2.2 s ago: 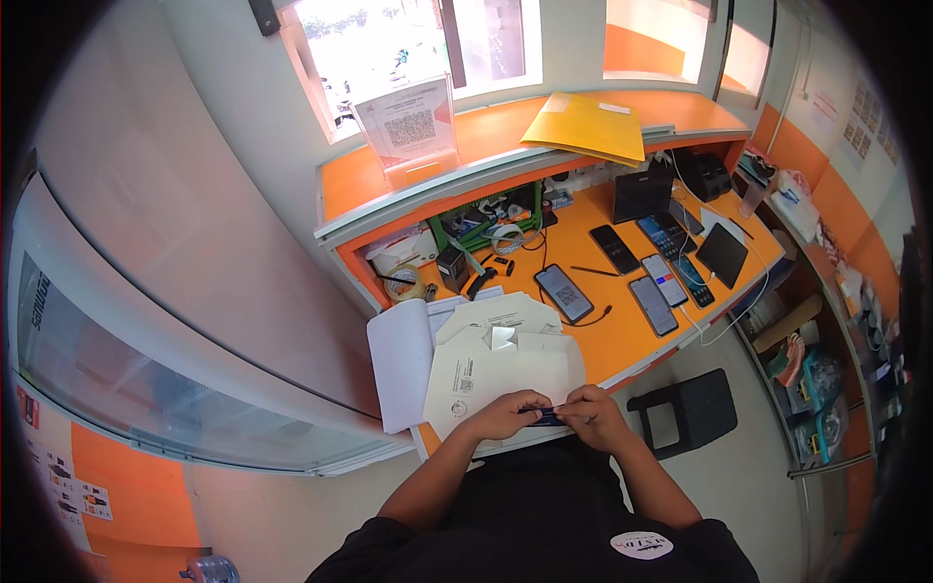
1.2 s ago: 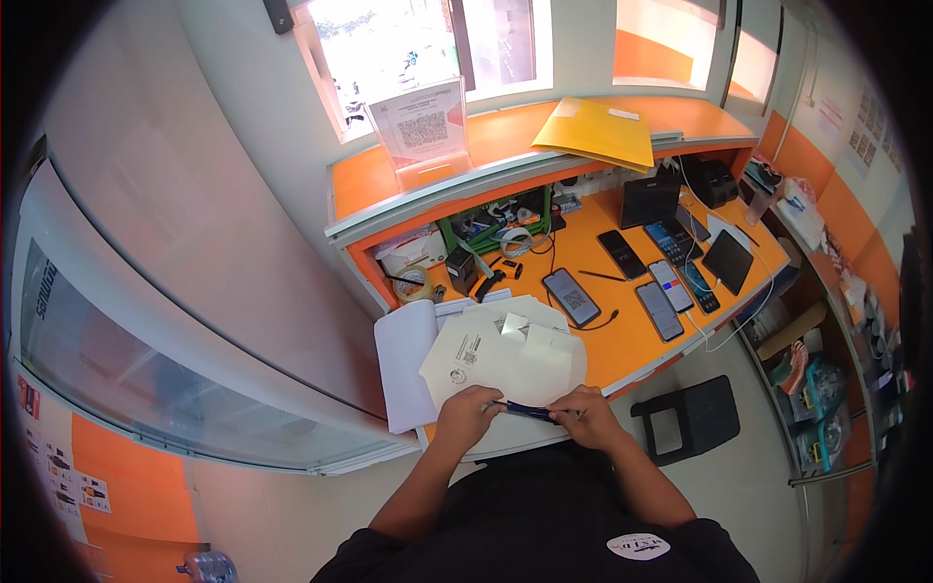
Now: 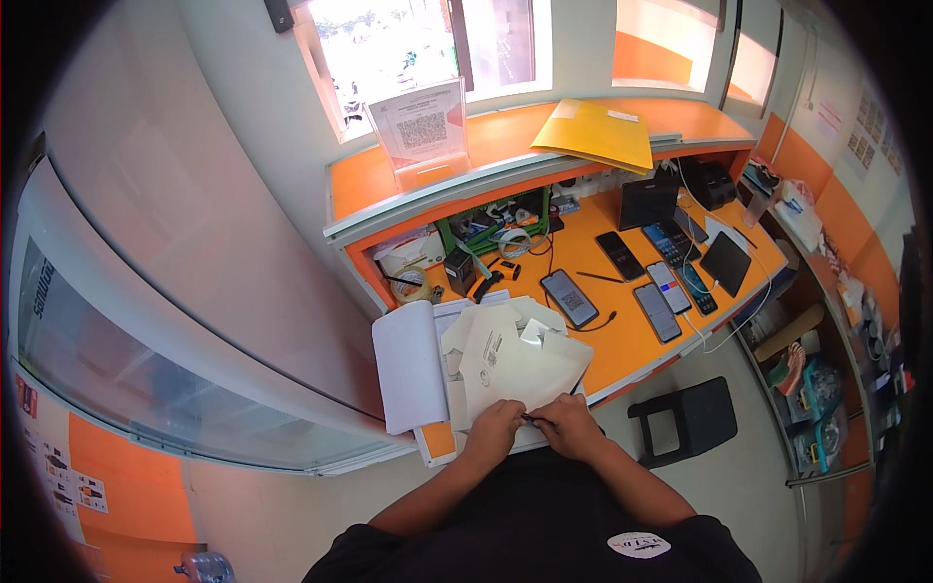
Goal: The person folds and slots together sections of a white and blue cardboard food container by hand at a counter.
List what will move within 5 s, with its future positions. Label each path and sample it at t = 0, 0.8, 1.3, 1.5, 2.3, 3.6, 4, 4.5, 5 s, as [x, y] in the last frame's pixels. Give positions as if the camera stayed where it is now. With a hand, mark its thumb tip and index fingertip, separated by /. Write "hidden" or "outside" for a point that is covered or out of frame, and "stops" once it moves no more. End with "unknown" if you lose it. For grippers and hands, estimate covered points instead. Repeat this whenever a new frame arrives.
white and blue cardboard food container: [519, 372] [549, 384] [563, 361] [559, 368] [565, 365] [552, 363] [596, 349] [708, 460] [596, 400]
left hand: [522, 424]/[521, 411] [531, 449]/[520, 405] [515, 417]/[472, 373] [534, 423]/[531, 390] [538, 421]/[538, 391] [545, 416]/[553, 396] [560, 406]/[556, 367] [480, 430]/[470, 395] [496, 453]/[499, 404]
right hand: [541, 425]/[531, 419] [622, 359]/[601, 345] [620, 361]/[613, 349] [593, 367]/[593, 355] [575, 390]/[588, 371] [563, 401]/[571, 381] [593, 403]/[617, 369] [692, 471]/[704, 471] [592, 416]/[600, 392]

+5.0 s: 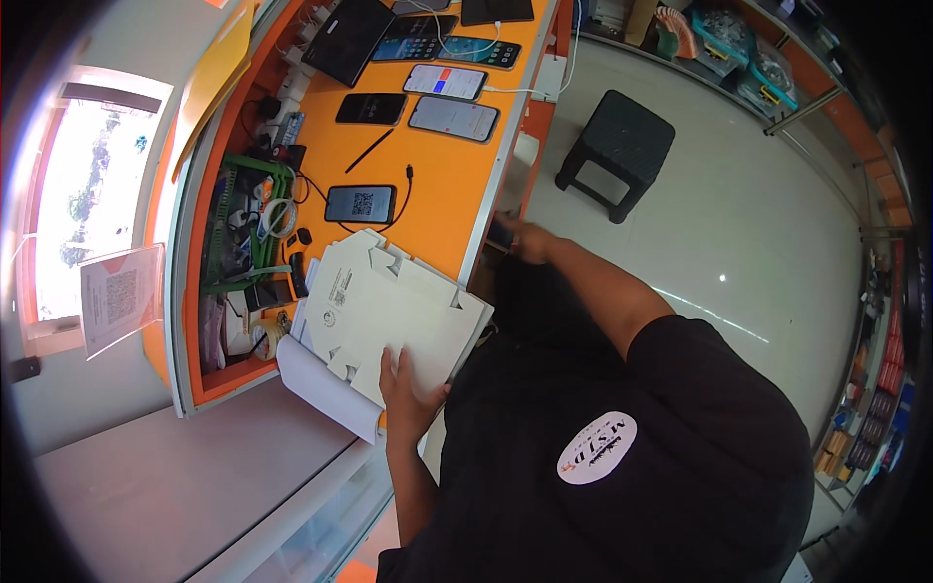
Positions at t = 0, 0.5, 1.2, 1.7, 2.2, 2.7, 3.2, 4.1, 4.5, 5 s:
white and blue cardboard food container: [394, 318] [394, 318] [385, 302] [377, 315] [369, 326] [372, 352] [359, 350] [355, 353] [363, 366] [357, 372]
left hand: [447, 389]/[405, 352] [442, 390]/[436, 373] [417, 370]/[417, 364] [396, 388]/[395, 379] [364, 385]/[362, 348] [358, 382]/[354, 360] [367, 379]/[356, 359] [377, 385]/[365, 366] [370, 392]/[358, 371] [366, 392]/[351, 370]
right hand: [512, 248]/[497, 222] [520, 231]/[516, 232] [450, 260]/[452, 263] [438, 294]/[435, 278] [438, 354]/[390, 352] [436, 392]/[406, 398] [415, 384]/[388, 379] [428, 383]/[400, 386] [417, 394]/[392, 373] [411, 383]/[380, 347]

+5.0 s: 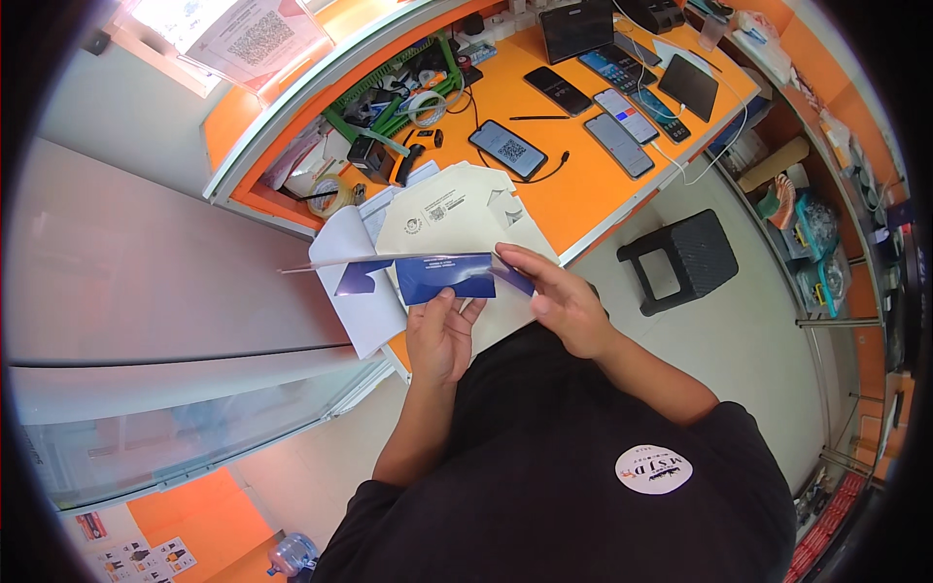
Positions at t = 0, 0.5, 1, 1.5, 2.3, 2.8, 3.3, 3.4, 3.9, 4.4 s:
white and blue cardboard food container: [423, 277] [406, 285] [390, 295] [431, 295] [425, 269] [427, 266] [405, 238] [430, 238] [463, 234] [463, 250]
left hand: [445, 294]/[444, 265] [459, 328]/[460, 268] [456, 322]/[434, 283] [476, 307]/[475, 285] [477, 304]/[481, 277] [473, 294]/[481, 281] [495, 311]/[502, 285] [484, 335]/[493, 286] [480, 306]/[487, 296] [515, 290]/[511, 281]
right hand: [529, 302]/[509, 258] [510, 318]/[504, 267] [521, 320]/[511, 291] [527, 323]/[510, 311] [510, 318]/[504, 294] [509, 321]/[510, 298] [508, 301]/[500, 247] [527, 237]/[520, 231] [531, 311]/[521, 284] [557, 300]/[551, 296]

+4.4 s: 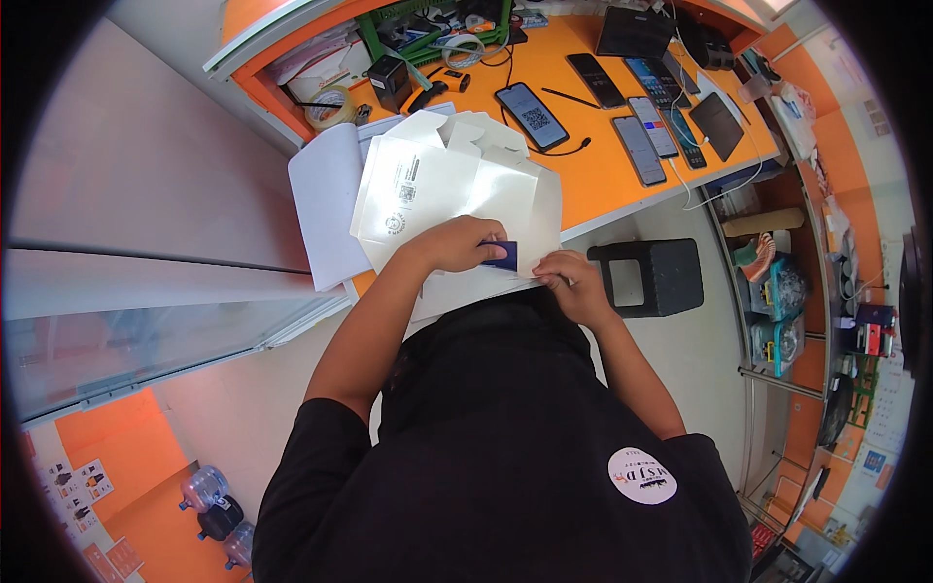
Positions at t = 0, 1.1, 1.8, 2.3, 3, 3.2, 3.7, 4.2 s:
left hand: [502, 256]/[499, 247] [487, 245]/[508, 231] [484, 280]/[510, 217] [452, 255]/[454, 235] [469, 254]/[468, 255] [467, 256]/[466, 260] [474, 260]/[468, 263] [494, 260]/[490, 253]
right hand: [542, 278]/[538, 272] [534, 262]/[539, 258] [525, 254]/[527, 249] [524, 251]/[526, 248] [513, 262]/[509, 262] [512, 265]/[507, 266] [507, 270]/[505, 268] [504, 266]/[503, 262]

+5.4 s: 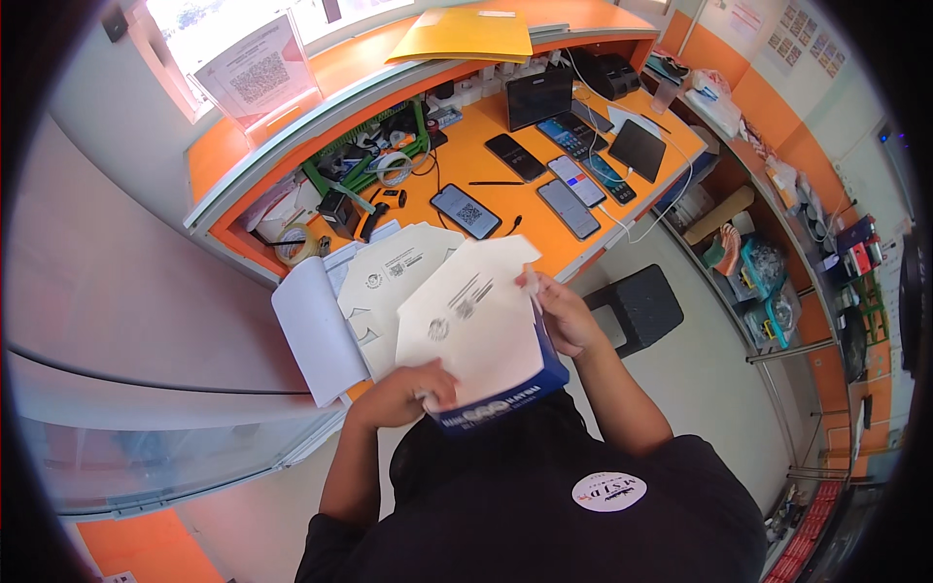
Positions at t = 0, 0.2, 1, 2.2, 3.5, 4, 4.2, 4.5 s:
white and blue cardboard food container: [481, 335] [482, 284] [425, 293] [441, 282] [441, 282] [441, 282] [431, 292] [425, 291]
black charging cable: [509, 232] [509, 232] [509, 232] [495, 251] [492, 261] [500, 251] stops
left hand: [427, 400]/[452, 403] [384, 344]/[375, 316] [417, 373]/[426, 361] [429, 219]/[431, 188] [425, 208]/[435, 186] [455, 391]/[463, 338] [455, 365]/[452, 351] [442, 344]/[441, 338]
right hand: [540, 282]/[518, 281] [543, 270]/[536, 266] [513, 333]/[503, 320] [511, 258]/[512, 248] [504, 255]/[509, 251] [511, 331]/[510, 318] [494, 329]/[487, 311] [476, 322]/[467, 305]

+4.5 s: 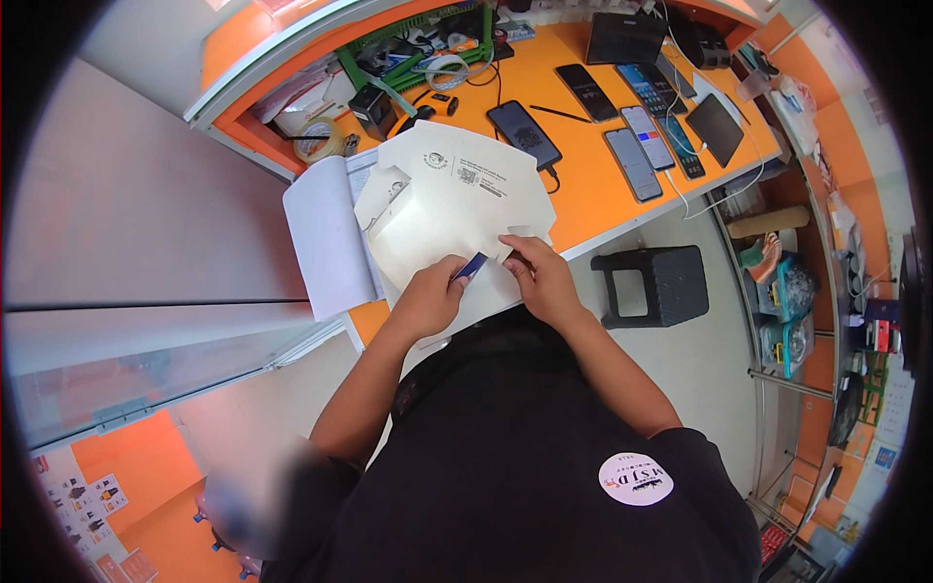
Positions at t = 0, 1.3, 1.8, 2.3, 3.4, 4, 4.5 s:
white and blue cardboard food container: [459, 216] [471, 299] [497, 292] [505, 285] [506, 293] [503, 290] [489, 310]
left hand: [465, 279]/[465, 271] [438, 310]/[459, 292] [470, 351]/[460, 294] [470, 338]/[472, 294] [477, 353]/[489, 319] stops
right hand: [509, 263]/[503, 241] [503, 315]/[481, 290] [531, 285]/[517, 268] [530, 287]/[528, 260] [516, 309]/[512, 275] [519, 300]/[514, 272] [508, 319]/[497, 288]

